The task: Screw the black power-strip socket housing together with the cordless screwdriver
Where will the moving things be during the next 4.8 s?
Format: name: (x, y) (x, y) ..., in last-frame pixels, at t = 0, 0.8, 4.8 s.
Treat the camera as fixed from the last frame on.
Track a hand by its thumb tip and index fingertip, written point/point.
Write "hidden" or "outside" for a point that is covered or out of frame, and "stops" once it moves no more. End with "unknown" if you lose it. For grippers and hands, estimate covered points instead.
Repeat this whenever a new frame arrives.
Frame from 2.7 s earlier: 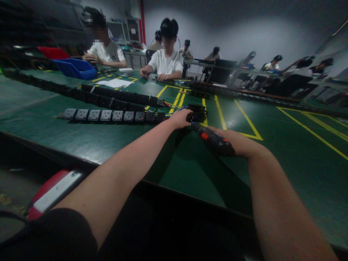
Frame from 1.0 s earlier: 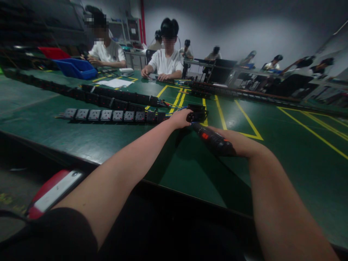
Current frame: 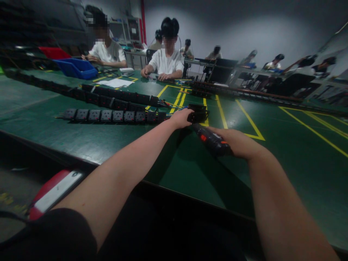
black cordless screwdriver with orange switch: (212, 140) (207, 140) (220, 131)
right hand: (211, 145)/(201, 129) (215, 141)/(201, 129) (219, 139)/(210, 125)

